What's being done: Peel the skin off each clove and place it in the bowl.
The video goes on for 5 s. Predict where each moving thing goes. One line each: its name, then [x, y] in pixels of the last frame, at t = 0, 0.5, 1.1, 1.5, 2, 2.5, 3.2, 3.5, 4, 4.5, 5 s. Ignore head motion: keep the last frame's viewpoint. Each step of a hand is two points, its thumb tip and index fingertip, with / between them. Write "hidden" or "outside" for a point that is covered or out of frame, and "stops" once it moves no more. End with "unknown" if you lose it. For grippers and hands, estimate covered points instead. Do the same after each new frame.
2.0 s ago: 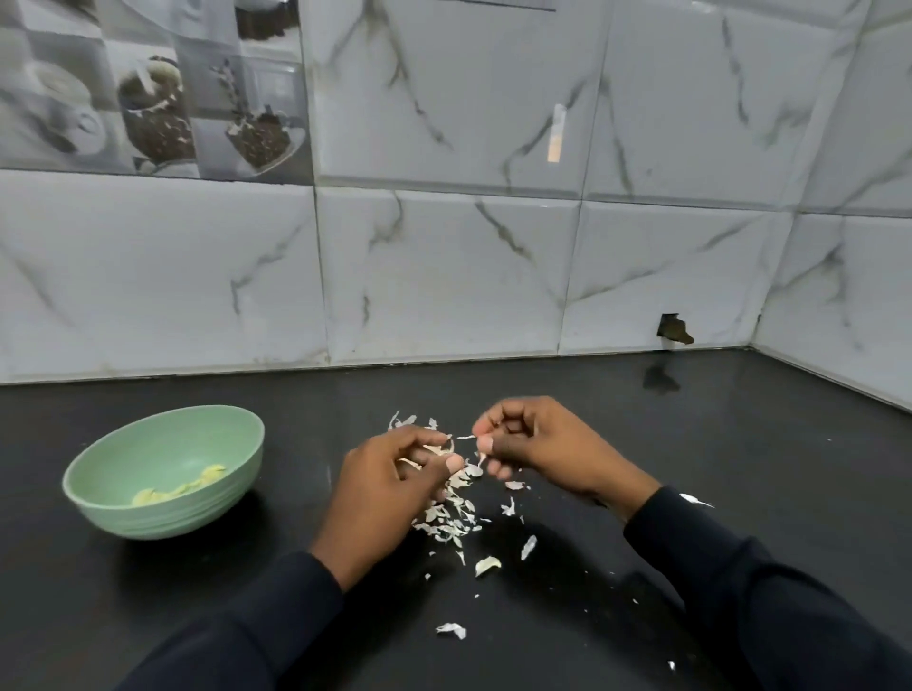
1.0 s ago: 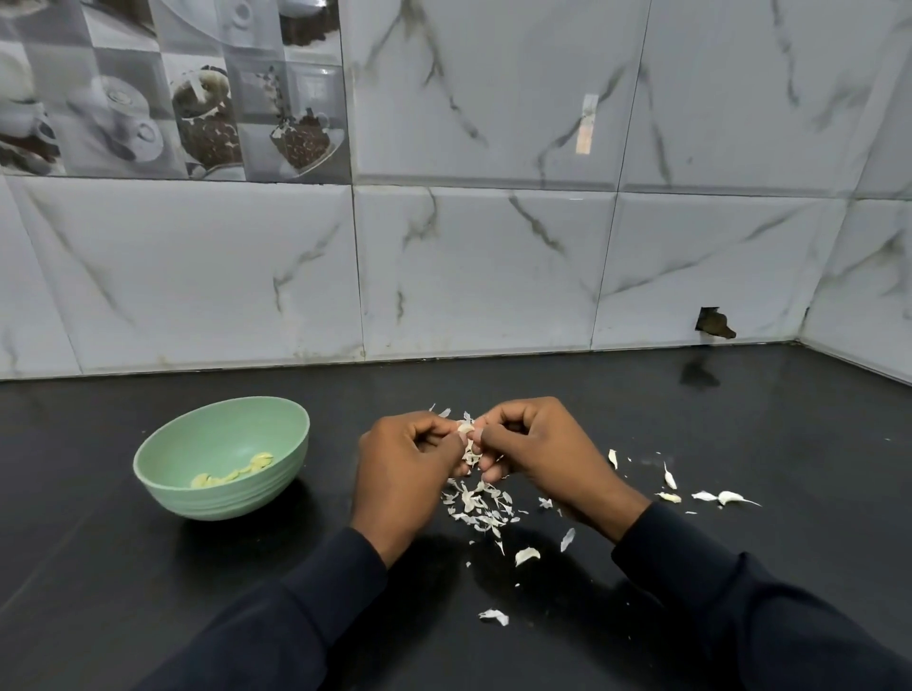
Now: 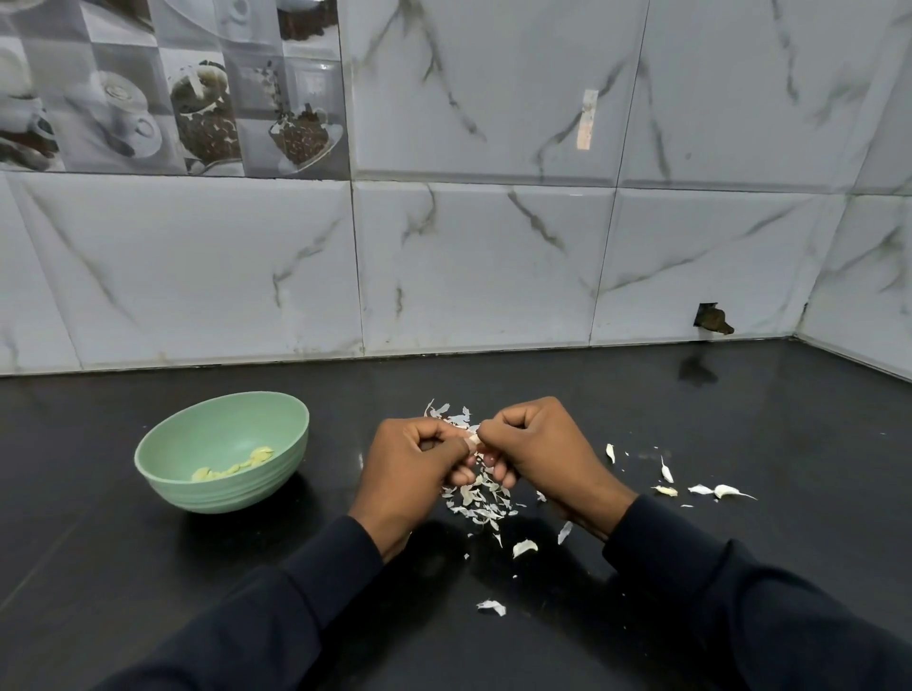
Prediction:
small garlic clove: [473, 439] [476, 438] [474, 434] [437, 426] [465, 432] [481, 444] [482, 432] [474, 433] [442, 420] [468, 438] [441, 420]
left hand: [465, 445]/[472, 451] [466, 448]/[476, 454] [477, 431]/[483, 432] [438, 419]/[449, 413] [459, 438]/[453, 430] [474, 451]/[480, 431] [474, 433]/[480, 437] [469, 436]/[475, 437] [442, 419]/[446, 413] [460, 434]/[461, 430] [440, 418]/[439, 406]
right hand: [484, 433]/[484, 459] [486, 435]/[483, 454] [481, 425]/[482, 449] [484, 439]/[493, 466] [486, 433]/[485, 448] [494, 444]/[499, 463] [486, 430]/[492, 448] [473, 431]/[485, 447] [497, 433]/[504, 452] [471, 441]/[477, 431] [497, 441]/[485, 437]

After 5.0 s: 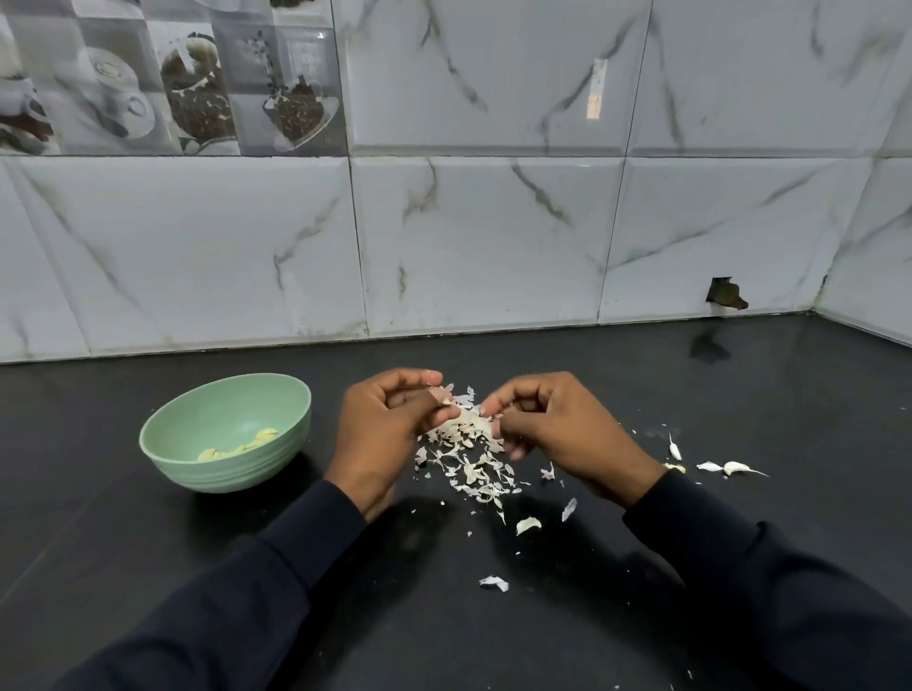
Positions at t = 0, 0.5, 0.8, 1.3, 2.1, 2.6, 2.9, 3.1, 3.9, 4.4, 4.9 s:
small garlic clove: [443, 399] [471, 414] [472, 414] [474, 416] [468, 412] [474, 419] [477, 421] [480, 421] [478, 415] [475, 410] [452, 402]
left hand: [442, 397]/[440, 385] [460, 410]/[466, 407] [461, 409]/[464, 404] [467, 415]/[470, 406] [461, 417]/[464, 403] [469, 417]/[466, 414] [477, 426]/[473, 416] [476, 430]/[473, 423] [480, 417]/[474, 408] [469, 402]/[472, 404] [453, 395]/[463, 399]
right hand: [500, 419]/[487, 415] [478, 420]/[483, 433] [474, 421]/[482, 432] [476, 419]/[496, 435] [496, 430]/[510, 441] [492, 425]/[500, 422] [486, 432]/[481, 381] [488, 431]/[487, 377] [477, 422]/[493, 386] [481, 423]/[507, 388] [508, 419]/[495, 395]

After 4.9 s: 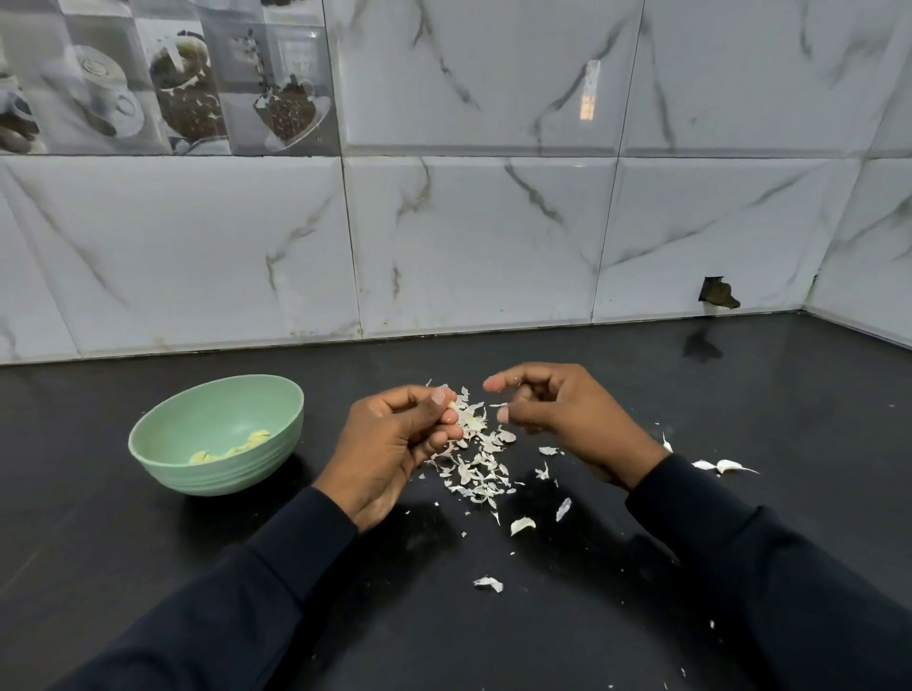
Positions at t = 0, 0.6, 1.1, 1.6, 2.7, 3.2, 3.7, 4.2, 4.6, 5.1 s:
small garlic clove: [446, 402] [432, 390] hidden hidden hidden hidden hidden hidden hidden hidden
slim garlic clove: [611, 429] [611, 429] [611, 429] [611, 429] [443, 413] [453, 414] [455, 416] [455, 415] [455, 406] [449, 425]
left hand: [446, 395]/[457, 399] [419, 394]/[419, 385] [422, 424]/[426, 427] [429, 377]/[471, 402] [442, 416]/[442, 413] [450, 416]/[449, 430] [453, 414]/[446, 443] [454, 415]/[440, 451] [449, 411]/[451, 439] [441, 413]/[450, 441]
right hand: [502, 419]/[489, 395] [442, 389]/[435, 385] [304, 335]/[309, 341] [635, 410]/[636, 414] [458, 408]/[451, 412] [463, 406]/[469, 422] [453, 415]/[465, 426] [453, 416]/[472, 425] [463, 406]/[469, 418] [461, 422]/[480, 439]

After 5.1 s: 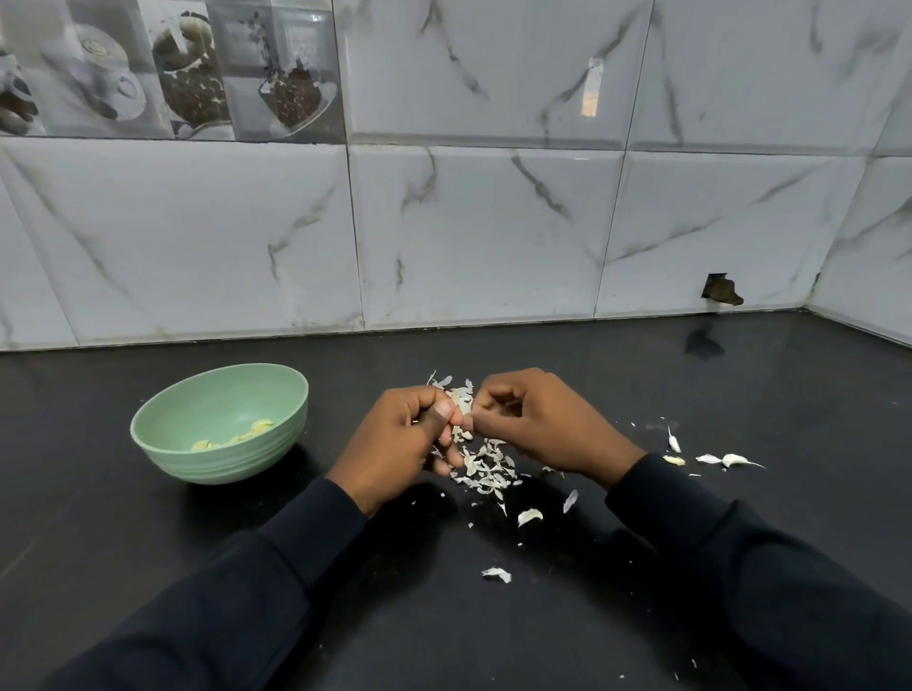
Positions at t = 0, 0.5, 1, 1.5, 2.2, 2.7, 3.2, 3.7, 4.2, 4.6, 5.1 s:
left hand: [447, 404]/[458, 431] [448, 407]/[452, 435] [436, 409]/[447, 432] [451, 403]/[459, 428] [447, 405]/[452, 413] [413, 377]/[412, 386] [433, 389]/[443, 396] [458, 403]/[460, 402] [457, 408]/[465, 418] [453, 401]/[460, 407] [452, 400]/[461, 401]
right hand: [469, 413]/[487, 430] [472, 394]/[479, 415] [469, 388]/[473, 412] [466, 393]/[465, 417] [466, 393]/[464, 407] [472, 419]/[475, 426] [475, 418]/[473, 422] [468, 405]/[461, 415] [467, 413]/[461, 404] [478, 412]/[478, 419] [471, 412]/[468, 422]

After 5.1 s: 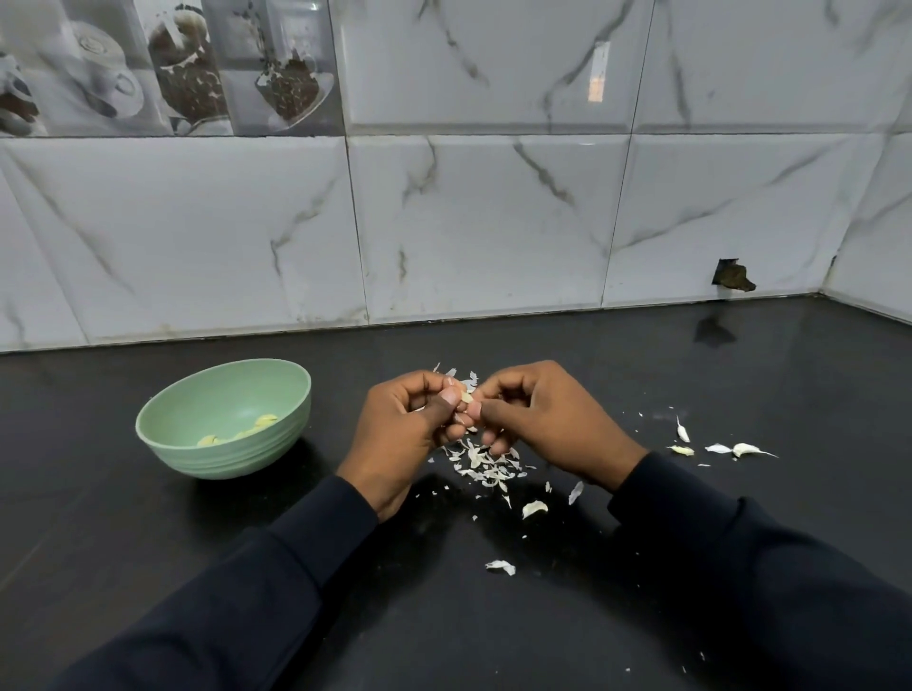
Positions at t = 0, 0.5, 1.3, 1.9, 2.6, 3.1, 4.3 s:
slim garlic clove: [466, 399] [467, 396] [466, 404] [477, 391] [255, 342] hidden hidden
yellowish garlic clove: [681, 450] [681, 450] [681, 450] [681, 450] [681, 450] [681, 450] [503, 392]
left hand: [455, 392]/[464, 393] [462, 400]/[479, 402] [463, 401]/[473, 408] [475, 410]/[470, 401] [460, 429]/[438, 451] [466, 425]/[463, 430] [496, 421]/[483, 396]
right hand: [474, 404]/[471, 414] [485, 395]/[477, 408] [476, 402]/[475, 402] [486, 396]/[479, 383] [274, 337]/[263, 340] [432, 272]/[412, 274] [513, 383]/[510, 389]

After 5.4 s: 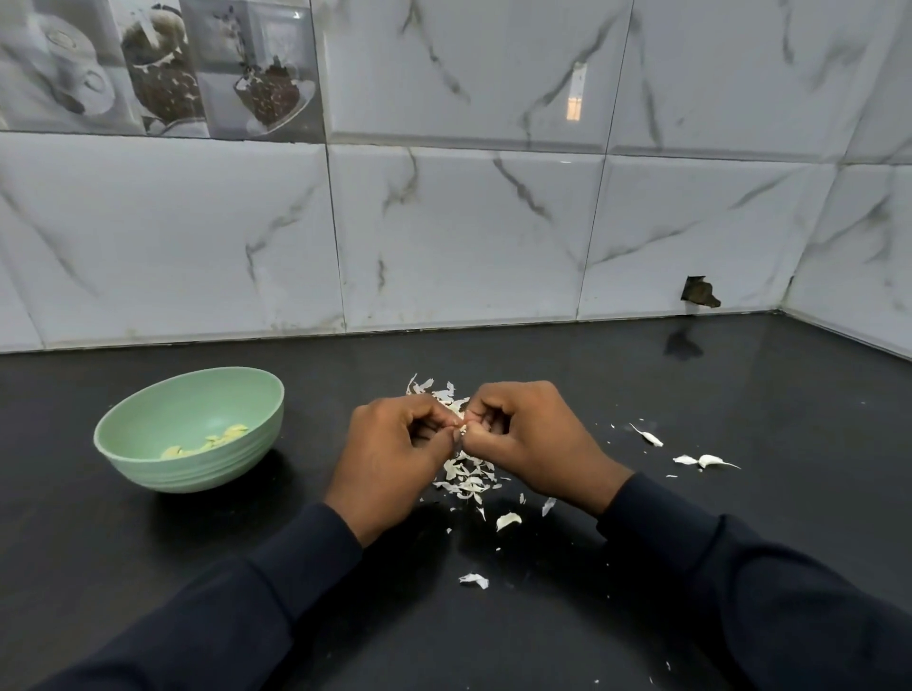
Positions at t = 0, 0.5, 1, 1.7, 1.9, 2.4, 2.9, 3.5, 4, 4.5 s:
left hand: [453, 432]/[461, 432] [447, 424]/[450, 402] [457, 413]/[466, 413] [462, 422]/[465, 413] [448, 418]/[454, 410] [455, 430]/[439, 419] [462, 429]/[460, 414] [466, 431]/[462, 419] [463, 415]/[473, 409] [462, 420]/[461, 415]
right hand: [463, 433]/[480, 438] [472, 410]/[475, 427] [466, 410]/[471, 428] [466, 419]/[471, 438] [477, 417]/[477, 435] [470, 423]/[463, 394] [472, 419]/[477, 396] [474, 420]/[491, 391] [474, 415]/[506, 383] [472, 421]/[501, 382]

